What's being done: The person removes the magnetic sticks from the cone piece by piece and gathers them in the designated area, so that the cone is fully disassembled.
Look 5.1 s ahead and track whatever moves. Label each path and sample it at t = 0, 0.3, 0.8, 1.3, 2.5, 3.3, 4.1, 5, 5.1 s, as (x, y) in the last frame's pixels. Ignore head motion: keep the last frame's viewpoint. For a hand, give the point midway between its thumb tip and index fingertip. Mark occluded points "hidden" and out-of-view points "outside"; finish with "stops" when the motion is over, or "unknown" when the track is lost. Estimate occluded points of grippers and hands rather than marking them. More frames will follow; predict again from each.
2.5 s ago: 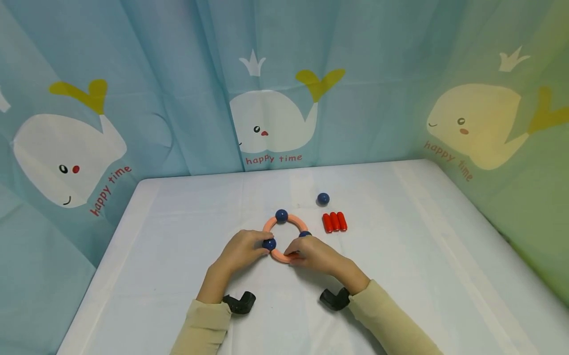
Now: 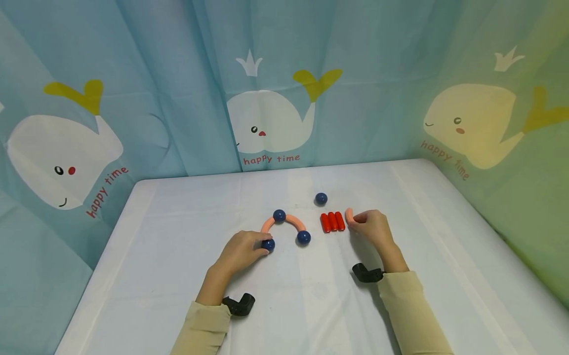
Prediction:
curved peach magnetic stick: (267, 225) (267, 225) (267, 225) (268, 228) (271, 247) stops
curved peach magnetic stick: (296, 222) (296, 222) (296, 222) (296, 221) (282, 218) stops
dark blue magnetic ball: (268, 245) (268, 245) (268, 245) (275, 248) (290, 252) (308, 235) (336, 202) stops
dark blue magnetic ball: (279, 216) (279, 216) (279, 216) (279, 217) (267, 228) stops
dark blue magnetic ball: (303, 238) (303, 238) (303, 238) (307, 234) (299, 222) stops
left hand: (281, 246) (281, 245) (282, 246) (286, 249) (293, 253) stops
right hand: (363, 223) (361, 224) (361, 222) (342, 217) (295, 253) (313, 236) (342, 203) stops

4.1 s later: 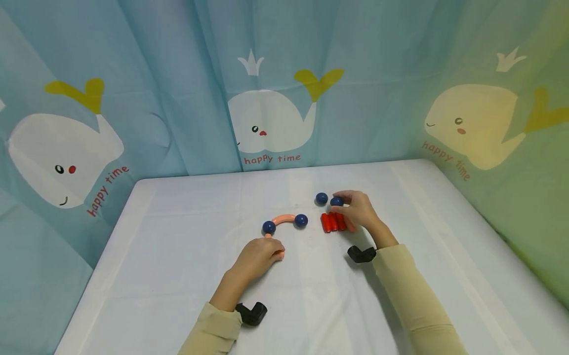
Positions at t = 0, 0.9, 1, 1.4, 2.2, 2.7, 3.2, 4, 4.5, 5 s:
curved peach magnetic stick: (272, 247) (272, 247) (273, 246) (273, 246) (273, 249) (279, 253) (276, 252) (303, 232) (334, 217) (356, 216)
left hand: (294, 256) (294, 256) (294, 256) (293, 256) (295, 256) (291, 239) (282, 232) stops
right hand: (343, 203) (342, 199) (342, 198) (341, 197) (318, 222) (299, 246) (295, 256) (322, 237) (353, 222) (373, 220)

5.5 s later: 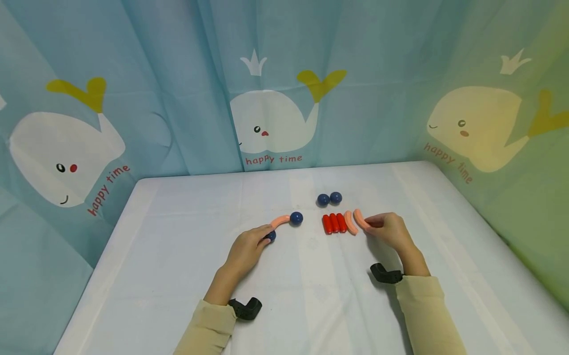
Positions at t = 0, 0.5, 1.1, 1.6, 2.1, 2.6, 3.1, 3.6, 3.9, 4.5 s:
curved peach magnetic stick: (279, 221) (279, 221) (279, 221) (280, 225) (283, 229) (277, 237) (277, 247) stops
dark blue magnetic ball: (270, 236) (270, 236) (271, 237) (277, 243) (284, 251) (293, 255) (296, 254) (296, 254) (306, 245) (333, 213)
dark blue magnetic ball: (296, 218) (296, 218) (296, 218) (295, 218) (293, 220) (281, 224) (273, 228) stops
right hand: (377, 226) (373, 228) (371, 224) (349, 228) (333, 235) (320, 243) (304, 253) (302, 255) (312, 247) (340, 214)

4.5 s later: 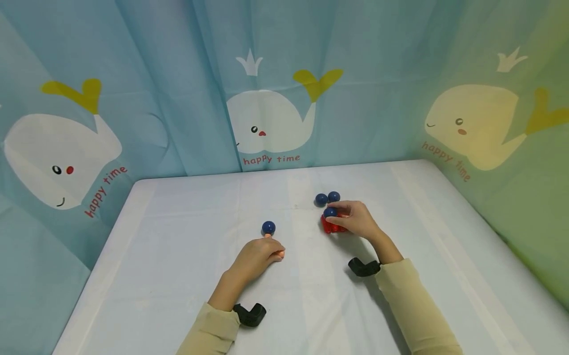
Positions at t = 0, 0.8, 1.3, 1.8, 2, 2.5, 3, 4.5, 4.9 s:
curved peach magnetic stick: (273, 247) (272, 247) (272, 247) (273, 249) (274, 250) (278, 251) (276, 251) (331, 225) (359, 217)
dark blue magnetic ball: (331, 213) (348, 198) stops
dark blue magnetic ball: (269, 228) (268, 228) (268, 228) (265, 231) (265, 232) (264, 232) (264, 232) hidden (299, 206)
left hand: (294, 257) (293, 257) (293, 257) (295, 256) (296, 256) (296, 246) (278, 230) unknown
right hand: (338, 213) (356, 198) (354, 197) (351, 201) (334, 213) (301, 239) (292, 251) (352, 233) (376, 223)

